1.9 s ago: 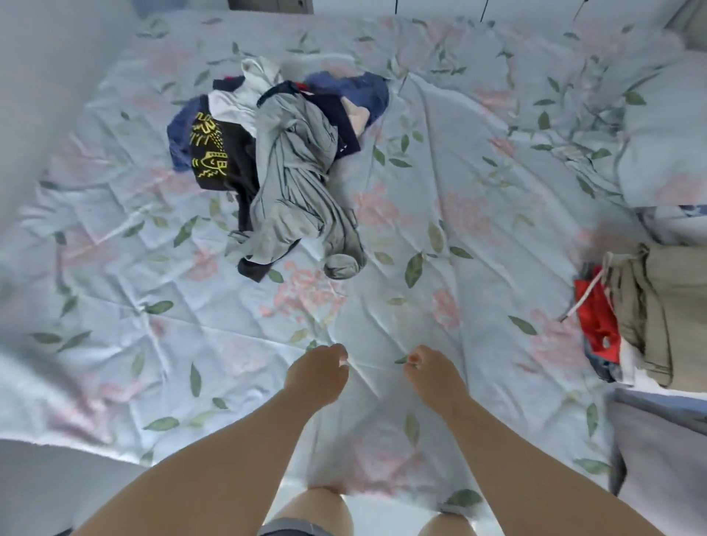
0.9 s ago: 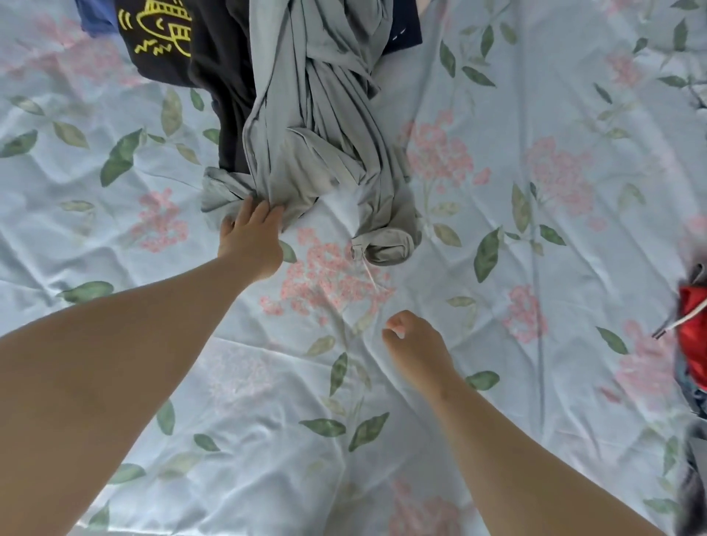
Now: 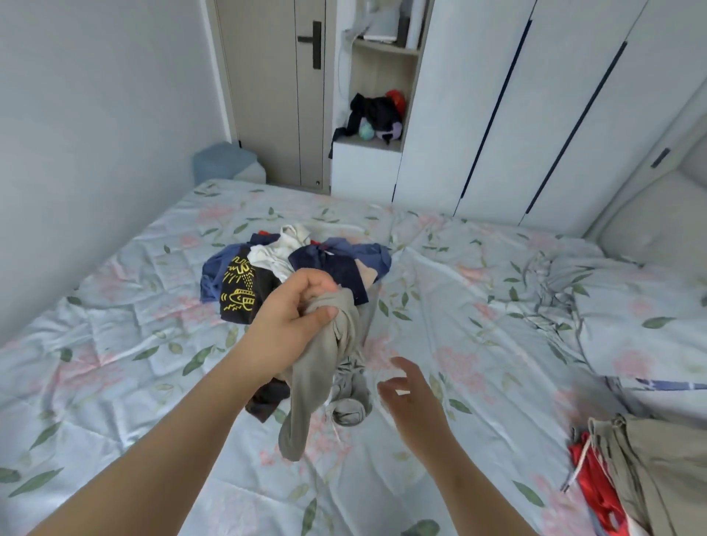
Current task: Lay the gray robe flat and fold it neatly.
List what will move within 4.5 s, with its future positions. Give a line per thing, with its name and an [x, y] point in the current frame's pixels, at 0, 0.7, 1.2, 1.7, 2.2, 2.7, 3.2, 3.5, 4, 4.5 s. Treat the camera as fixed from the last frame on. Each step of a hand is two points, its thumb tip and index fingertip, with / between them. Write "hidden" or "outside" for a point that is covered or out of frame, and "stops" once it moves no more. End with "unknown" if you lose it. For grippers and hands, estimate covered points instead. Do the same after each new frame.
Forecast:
gray robe: [326, 354] [396, 393] [389, 407] [381, 373] [420, 361] [367, 380] [396, 398] [390, 386] [386, 398] [394, 397]
left hand: [329, 307]/[334, 291] [387, 376]/[383, 350] [384, 273]/[416, 280] [336, 283]/[335, 285] [389, 328]/[400, 338] [375, 224]/[400, 236] [438, 329]/[439, 319] [373, 239]/[390, 251] [434, 316]/[436, 303] [369, 260]/[381, 262]
right hand: [377, 378]/[381, 357] [499, 311]/[489, 320] [446, 367]/[446, 377] [472, 308]/[453, 303] [519, 260]/[509, 275] [404, 333]/[416, 317] [451, 269]/[476, 301] [440, 359]/[469, 372] [444, 279]/[447, 285] [476, 365]/[476, 375]

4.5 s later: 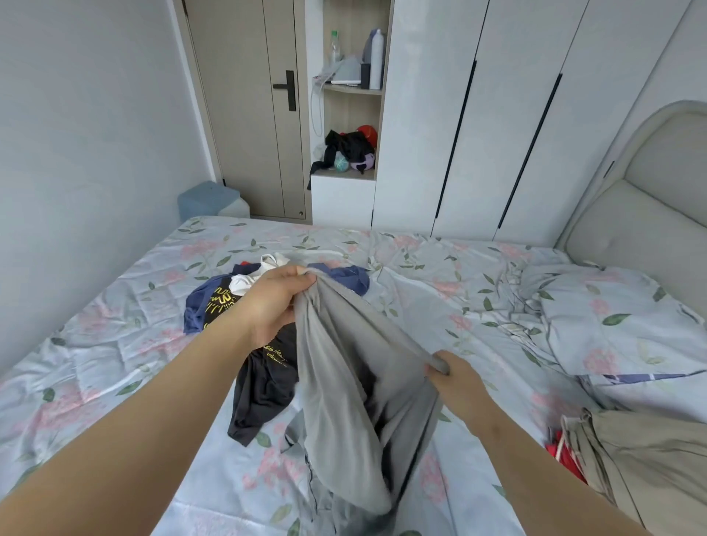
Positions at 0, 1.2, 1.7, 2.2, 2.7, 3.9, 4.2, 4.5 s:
gray robe: [359, 403] [359, 360] [364, 387] [352, 396] [337, 385] [422, 398] outside outside
left hand: [316, 276]/[324, 277] [298, 227]/[304, 225] [313, 274]/[331, 271] [348, 356]/[357, 300] [341, 269]/[357, 269] [350, 217]/[354, 200] [393, 172]/[404, 127] [424, 172]/[430, 125]
right hand: [426, 365]/[425, 373] [441, 267]/[436, 271] [426, 321]/[438, 323] [439, 257]/[427, 253] [394, 303]/[398, 285] [572, 294]/[517, 270] outside/[705, 288] outside

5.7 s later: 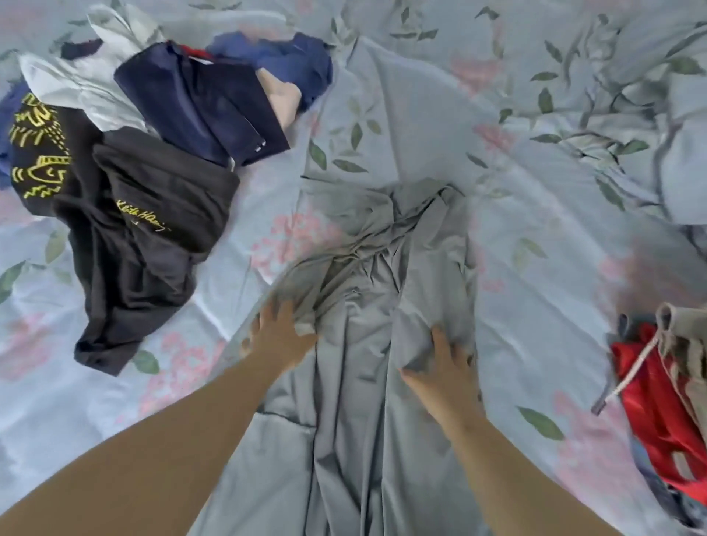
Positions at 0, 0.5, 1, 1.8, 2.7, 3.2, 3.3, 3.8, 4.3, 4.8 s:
gray robe: [365, 365] [412, 379] [408, 373] [396, 380] [416, 410] [407, 414] [406, 413] [420, 405] [438, 394] [423, 387]
left hand: [315, 330]/[286, 297] [381, 369]/[385, 349] [330, 412]/[304, 396] [274, 377]/[259, 363] [283, 448]/[261, 431] [333, 441]/[333, 437] [309, 425]/[310, 437] outside [364, 345]/[353, 333] [340, 369]/[345, 355]
right hand: [407, 365]/[436, 323] [527, 374]/[532, 361] [391, 423]/[399, 429] [429, 447]/[418, 400] [504, 465]/[521, 464] [382, 469]/[382, 458] [394, 460]/[391, 462] [374, 431]/[389, 432] [487, 448]/[480, 439] [437, 372]/[426, 359]

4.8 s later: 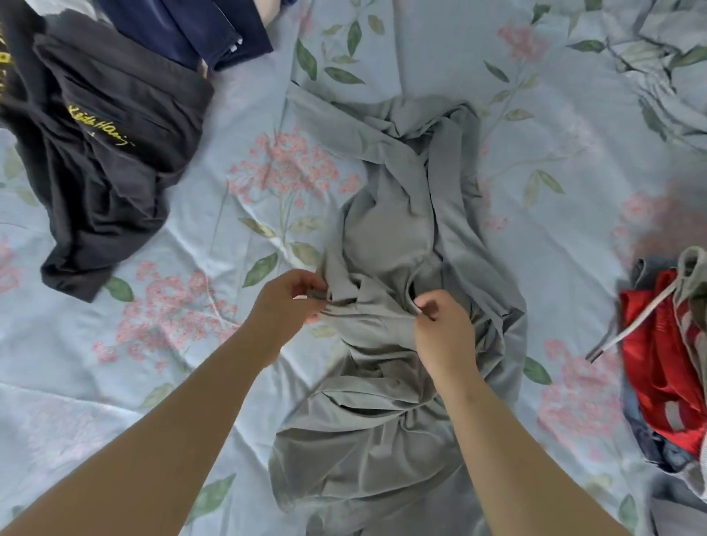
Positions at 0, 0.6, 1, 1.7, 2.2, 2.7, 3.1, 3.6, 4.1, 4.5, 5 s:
gray robe: [409, 326] [390, 314] [390, 313] [382, 308] [373, 309] [361, 347] [350, 366] [349, 370] [351, 380] [356, 423] [374, 386]
left hand: [321, 304]/[326, 290] [299, 280]/[308, 271] [322, 294]/[326, 293] [306, 288]/[285, 265] [302, 350]/[283, 322] [199, 394]/[194, 388] [202, 459]/[215, 440] [189, 474]/[185, 476] [306, 535]/[296, 482] [248, 475]/[249, 484] [315, 483]/[327, 462]
right hand: [426, 312]/[415, 298] [373, 282]/[369, 286] [397, 290]/[394, 292] [373, 297]/[399, 282] [386, 322]/[417, 325] [384, 389]/[383, 404] [336, 443]/[326, 430] outside/[307, 473] [415, 534]/outside outside [480, 497]/[476, 519]

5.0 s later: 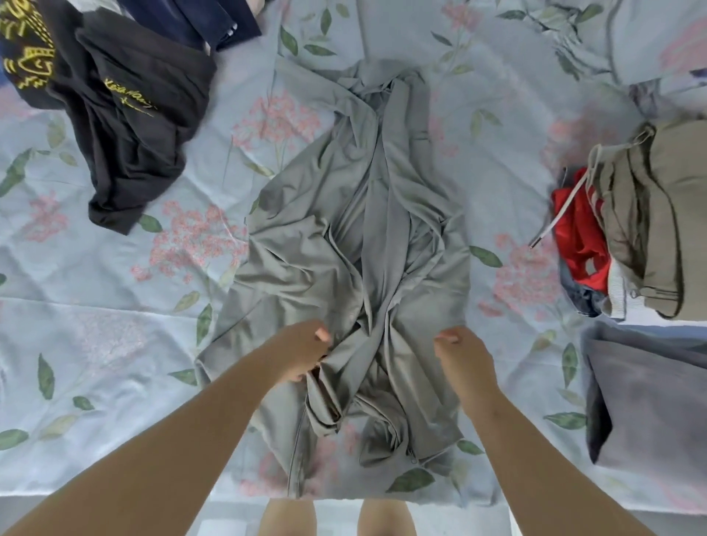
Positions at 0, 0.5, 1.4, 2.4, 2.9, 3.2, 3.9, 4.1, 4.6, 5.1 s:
gray robe: [359, 265] [362, 259] [360, 235] [373, 219] [365, 192] [362, 152] [372, 164] [361, 170] [340, 183] [341, 207]
left hand: [319, 342]/[327, 335] [368, 282]/[371, 274] [364, 181]/[354, 177] [347, 129]/[331, 116] [317, 74]/[319, 62] [330, 25]/outside [362, 105]/[371, 94] [296, 119]/[306, 102] [231, 137]/[231, 141] [312, 285]/[305, 252]
right hand: [448, 339]/[445, 350] [431, 264]/[440, 263] [424, 233]/[423, 232] [419, 138]/[417, 123] [386, 67]/[381, 65] [386, 15]/outside [402, 76]/[395, 72] [363, 114]/[358, 120] [335, 167]/[340, 158] [337, 249]/[343, 262]

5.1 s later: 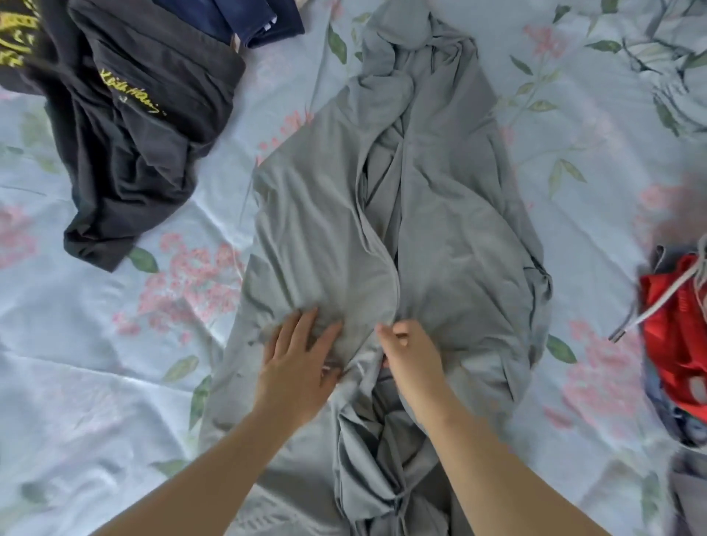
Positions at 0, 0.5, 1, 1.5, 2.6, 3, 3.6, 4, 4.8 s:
gray robe: [387, 265] [383, 304] [392, 321] [402, 333] [386, 323] [393, 333] [392, 328] [405, 329] [402, 261]
left hand: [341, 359]/[335, 314] outside/[292, 514] [260, 439]/[266, 450] [247, 392]/[250, 401] [206, 482]/[190, 475] [325, 440]/[337, 425] [389, 431]/[380, 442] [424, 394]/[422, 365] [396, 202]/[366, 165]
right hand: [378, 320]/[385, 338] [386, 442]/[406, 470] [448, 454]/[441, 476] [362, 501]/[363, 478] [489, 489]/[509, 443] [442, 525]/outside [533, 519]/[522, 529] [539, 469]/[540, 459] [463, 209]/[467, 191]

